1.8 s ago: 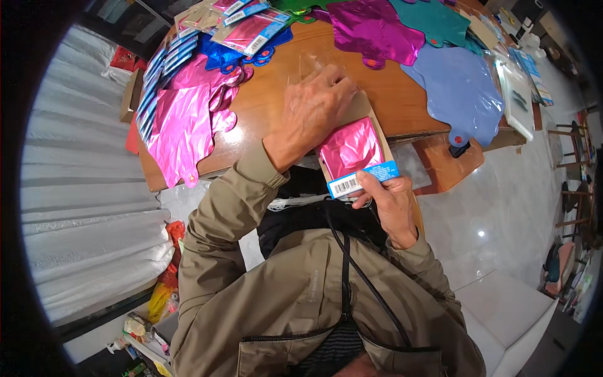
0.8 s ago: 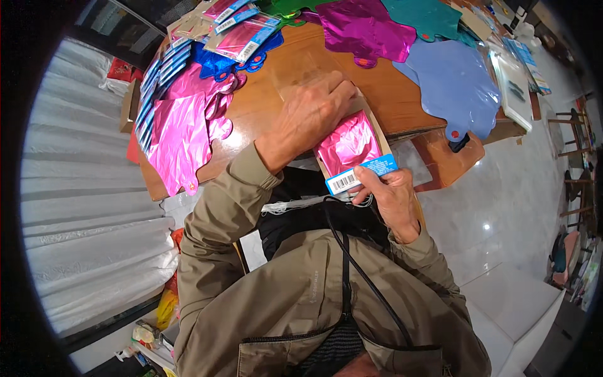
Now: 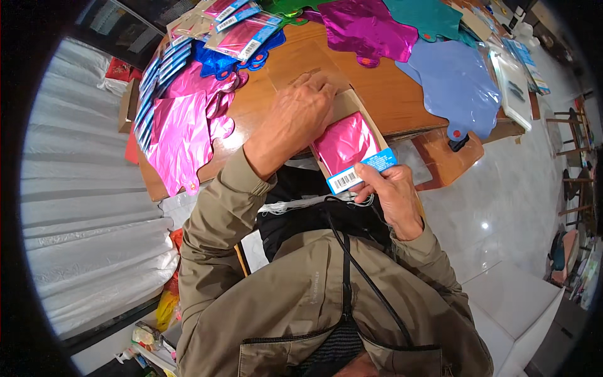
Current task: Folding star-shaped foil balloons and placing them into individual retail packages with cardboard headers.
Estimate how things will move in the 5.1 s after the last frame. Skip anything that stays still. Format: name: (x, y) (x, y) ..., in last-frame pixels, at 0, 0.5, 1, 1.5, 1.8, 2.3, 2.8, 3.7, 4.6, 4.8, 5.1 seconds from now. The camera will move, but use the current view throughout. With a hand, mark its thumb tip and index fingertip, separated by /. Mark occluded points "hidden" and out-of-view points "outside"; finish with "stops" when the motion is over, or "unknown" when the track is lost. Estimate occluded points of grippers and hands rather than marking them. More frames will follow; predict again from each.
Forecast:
cardboard header card with folded pink balloon: (348, 141) (343, 141) (344, 141) (342, 142) (344, 138) (349, 131) (347, 128) (354, 125) (354, 122) (354, 118) (354, 116)
clear plastic packaging sleeve: (303, 68) (300, 69) (309, 68) (307, 69) (316, 72) (321, 74) (322, 73) (329, 73) (326, 71) (332, 68) (333, 73)
left hand: (327, 103)/(334, 85) (335, 94)/(341, 81) (334, 98)/(339, 84) (334, 99)/(337, 89) (333, 107)/(335, 97) (324, 113)/(325, 105) (312, 121)/(313, 109) (332, 111)/(334, 107) (339, 116)/(343, 104) (340, 119)/(346, 106) (332, 123)/(344, 111)
right hand: (358, 169)/(353, 180) (357, 171)/(352, 182) (356, 171)/(350, 181) (353, 172)/(348, 183) (355, 170)/(350, 181) (358, 165)/(352, 175) (355, 163)/(349, 172) (357, 160)/(351, 171) (349, 159)/(345, 174) (351, 157)/(346, 169) (349, 157)/(345, 168)

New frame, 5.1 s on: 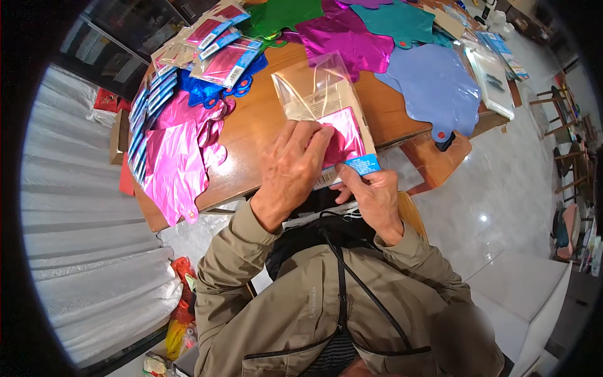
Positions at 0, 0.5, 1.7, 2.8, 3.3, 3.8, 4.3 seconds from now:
cardboard header card with folded pink balloon: (341, 132) (338, 123) (334, 126) (332, 135) (338, 141) (338, 139) (333, 152)
clear plastic packaging sleeve: (317, 93) (319, 104) (331, 109) (327, 120) (334, 126) (336, 129) (331, 143)
left hand: (321, 141)/(330, 129) (340, 151)/(344, 136) (329, 169)/(324, 154) (323, 166)/(325, 166) (334, 177)/(333, 172) (328, 178)/(331, 179) (321, 190)/(326, 185)
right hand: (340, 172)/(338, 183) (340, 169)/(337, 178) (344, 164)/(339, 170) (355, 156)/(362, 172) (362, 153)/(363, 166) (359, 157)/(364, 180) (353, 169)/(364, 191)

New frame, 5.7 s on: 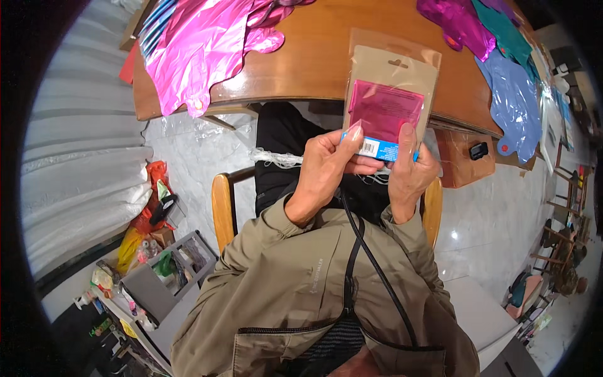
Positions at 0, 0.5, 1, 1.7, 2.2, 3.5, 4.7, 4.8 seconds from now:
cardboard header card with folded pink balloon: (387, 105) (384, 106) (382, 101) (375, 100) (376, 99) (377, 96) (388, 65) (389, 64)
clear plastic packaging sleeve: (390, 94) (385, 97) (383, 95) (376, 96) (376, 96) (377, 96) (387, 68) (389, 66)
left hand: (364, 137)/(372, 142) (365, 149)/(367, 146) (362, 145)/(366, 146) (354, 139)/(351, 132) (359, 140)/(357, 135) (357, 148)/(354, 132) (371, 96)/(393, 57) (378, 107)/(407, 82)
right hand: (404, 130)/(401, 161) (399, 130)/(397, 161) (389, 136)/(390, 140) (383, 148)/(383, 142) (386, 155)/(382, 149) (385, 154)/(379, 150) (404, 109)/(390, 122) (405, 110)/(392, 124)

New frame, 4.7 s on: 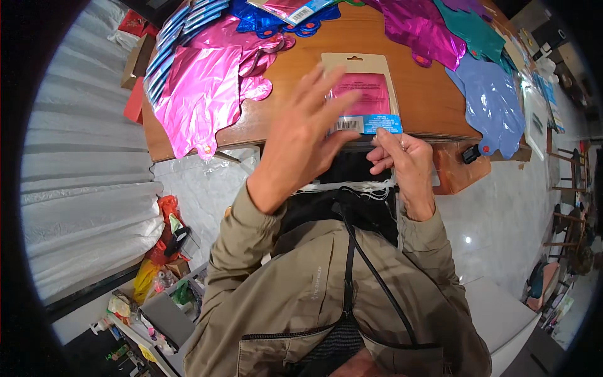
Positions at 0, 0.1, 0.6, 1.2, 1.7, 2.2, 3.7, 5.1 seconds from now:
cardboard header card with folded pink balloon: (363, 94) (364, 93) (351, 69) (348, 73) stops
clear plastic packaging sleeve: (363, 97) (364, 96) (353, 72) (349, 76) stops
thin clear inflation straw: hidden hidden hidden hidden hidden (537, 57) (393, 120) (378, 91)
left hand: (348, 127)/(361, 91) (359, 134)/(380, 108) (363, 106)/(381, 80) (362, 111)/(375, 86) (356, 115)/(362, 93) (360, 115)/(364, 93) (346, 98)/(347, 93) (342, 106)/(372, 81)
right hand: (381, 132)/(373, 145) (383, 133)/(375, 146) (429, 131)/(419, 139) (533, 76)/(532, 72) (526, 68)/(529, 69) (542, 60)/(543, 61) (422, 147)/(421, 143) (391, 120)/(396, 118)

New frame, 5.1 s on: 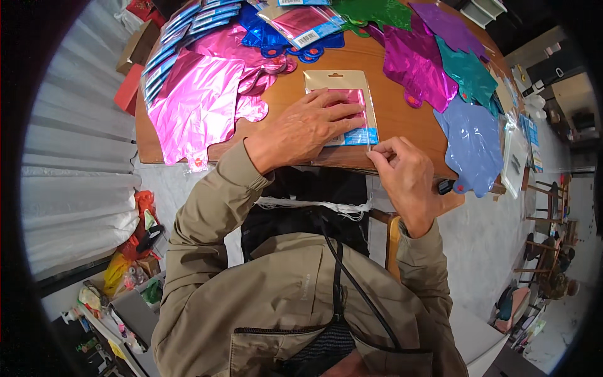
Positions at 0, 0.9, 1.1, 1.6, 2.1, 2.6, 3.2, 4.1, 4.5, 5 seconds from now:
cardboard header card with folded pink balloon: (341, 106) (341, 106) (341, 106) (341, 106) (341, 106) (341, 106) (341, 106) (342, 131) stops
clear plastic packaging sleeve: (341, 108) (341, 108) (341, 108) (341, 108) (341, 108) (341, 108) (341, 108) (342, 133) stops
left hand: (332, 137)/(364, 117) (326, 135)/(367, 119) (327, 133)/(369, 119) (327, 133)/(371, 122) (332, 133)/(370, 123) (328, 132)/(369, 122) (334, 134)/(370, 123) (331, 172)/(342, 158) (331, 160)/(344, 150) (314, 162)/(341, 155)
right hand: (376, 156)/(381, 155) (380, 149)/(383, 149) (386, 150)/(386, 150) (389, 149)/(386, 148) (383, 151)/(388, 149) (388, 155)/(390, 153) (379, 173)/(381, 175) (417, 201)/(418, 180) (370, 169)/(377, 154) (378, 153)/(381, 151)

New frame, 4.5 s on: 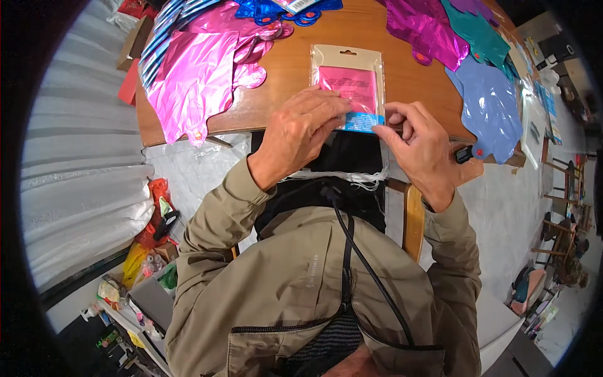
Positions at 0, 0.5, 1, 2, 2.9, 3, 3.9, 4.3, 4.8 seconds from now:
cardboard header card with folded pink balloon: (348, 90) (346, 87) (346, 87) outside outside stops
clear plastic packaging sleeve: (348, 90) (346, 87) (346, 87) outside outside stops
pink star-shaped foil balloon: (193, 83) (193, 83) (193, 83) (193, 83) (190, 84) (186, 88) (178, 88) (185, 74) (196, 71)
left hand: (337, 121)/(350, 110) (319, 125)/(347, 116) (328, 139)/(349, 118) (322, 101)/(326, 74) (202, 150)/(196, 139) (189, 152)/(181, 142) (172, 138)/(161, 130) (169, 113)/(165, 110) (174, 131)/(169, 133)
right hand: (381, 130)/(387, 113) (388, 112)/(391, 110) (377, 133)/(369, 110) outside (210, 95)/(211, 84) (206, 97)/(207, 87) (193, 96)/(201, 91) (199, 81)/(204, 83) (229, 14)/(221, 22)

